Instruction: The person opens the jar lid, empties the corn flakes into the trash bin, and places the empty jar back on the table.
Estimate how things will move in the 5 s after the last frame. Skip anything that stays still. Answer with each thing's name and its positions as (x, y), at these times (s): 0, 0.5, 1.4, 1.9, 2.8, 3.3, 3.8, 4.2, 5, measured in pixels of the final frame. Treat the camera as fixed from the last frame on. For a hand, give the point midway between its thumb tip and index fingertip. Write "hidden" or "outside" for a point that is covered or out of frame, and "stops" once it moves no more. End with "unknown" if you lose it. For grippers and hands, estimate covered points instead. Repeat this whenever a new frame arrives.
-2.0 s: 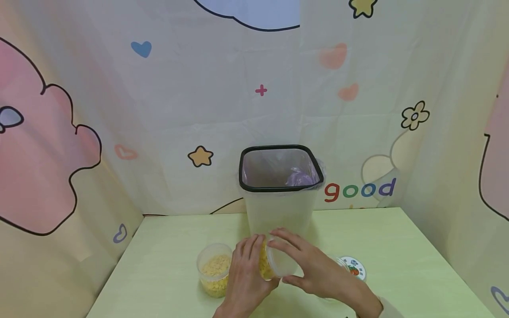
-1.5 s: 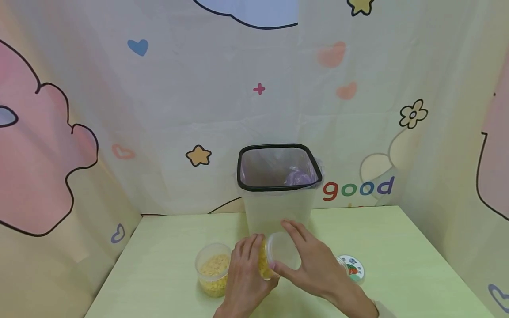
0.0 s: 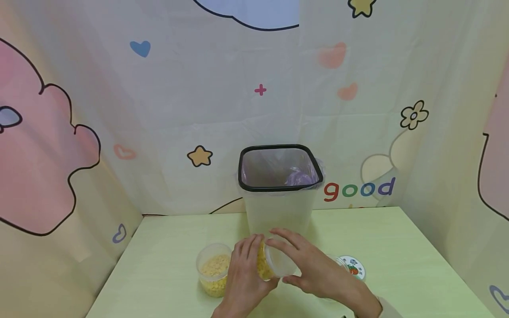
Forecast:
clear plastic jar: (260, 258) (259, 257) (258, 257) (259, 255) (248, 250) stops
translucent round jar lid: (282, 256) (280, 253) (281, 254) (289, 253) (286, 271) (281, 282) (283, 289) (285, 289) (287, 290)
left hand: (272, 250) (271, 247) (269, 249) (264, 247) (250, 243) stops
right hand: (274, 256) (269, 240) (271, 246) (278, 245) (276, 263) (271, 273) (274, 282) stops

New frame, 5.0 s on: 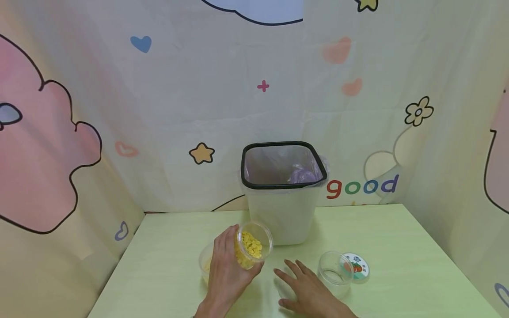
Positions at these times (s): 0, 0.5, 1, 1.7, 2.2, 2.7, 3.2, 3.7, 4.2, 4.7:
clear plastic jar: (250, 245) (248, 242) (247, 235) (243, 220) (242, 206) (243, 193) (246, 181) (247, 168) (245, 159) (245, 150)
left hand: (252, 239) (250, 236) (249, 229) (246, 217) (246, 203) (245, 191) (248, 179) (248, 168) (247, 160) (247, 151)
right hand: (276, 279) (276, 272) (278, 259) (283, 237) (292, 212) (299, 183) (304, 167) (310, 161) (313, 160) (314, 159)

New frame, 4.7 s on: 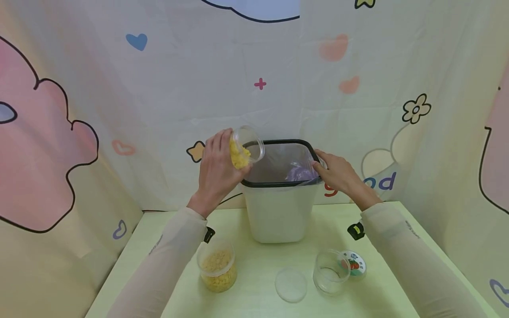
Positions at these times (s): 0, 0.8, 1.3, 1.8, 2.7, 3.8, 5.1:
left hand: (244, 149) (246, 144) (249, 142) (249, 142) (249, 142) (251, 147) (254, 146)

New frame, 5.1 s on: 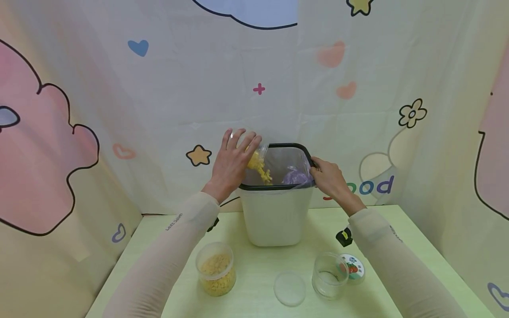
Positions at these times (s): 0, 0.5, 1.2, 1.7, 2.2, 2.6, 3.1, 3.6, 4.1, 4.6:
clear plastic jar: (247, 150) (249, 150) (252, 150) (254, 150) (256, 150) (256, 150) (257, 151) stops
left hand: (253, 149) (255, 150) (257, 153) (259, 152) (259, 152) (260, 153) (260, 154) (261, 155) stops

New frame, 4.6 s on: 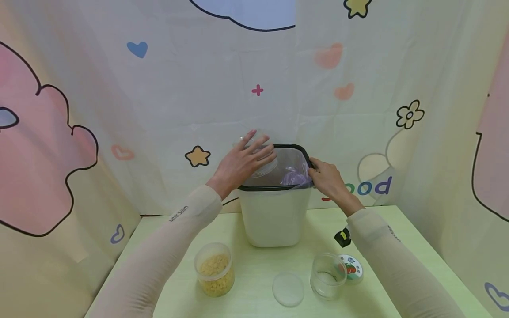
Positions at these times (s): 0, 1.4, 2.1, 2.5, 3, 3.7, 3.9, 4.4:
clear plastic jar: (257, 155) (253, 144) (254, 153) (254, 152) (252, 150) (245, 150) stops
left hand: (261, 159) (256, 154) (257, 160) (256, 159) (254, 156) (248, 152) (247, 151) (242, 147)

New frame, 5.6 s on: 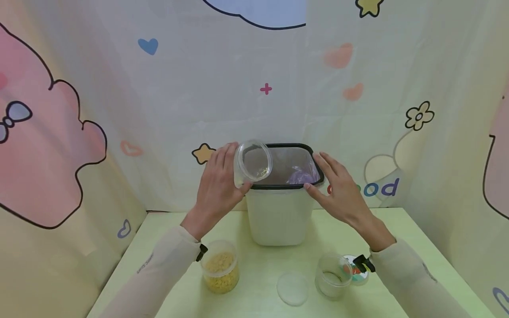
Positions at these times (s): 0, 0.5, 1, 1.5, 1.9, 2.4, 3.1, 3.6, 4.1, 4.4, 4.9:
clear plastic jar: (250, 163) (252, 179) (251, 206) (253, 228) (256, 242) (260, 256) (261, 267) (262, 268) (262, 272) stops
left hand: (247, 164) (249, 181) (252, 204) (254, 224) (257, 236) (261, 251) (261, 262) (262, 264) stops
right hand: (308, 170) (304, 182) (301, 197) (295, 220) (298, 232) (293, 244) (287, 254) (285, 256) (283, 263) stops

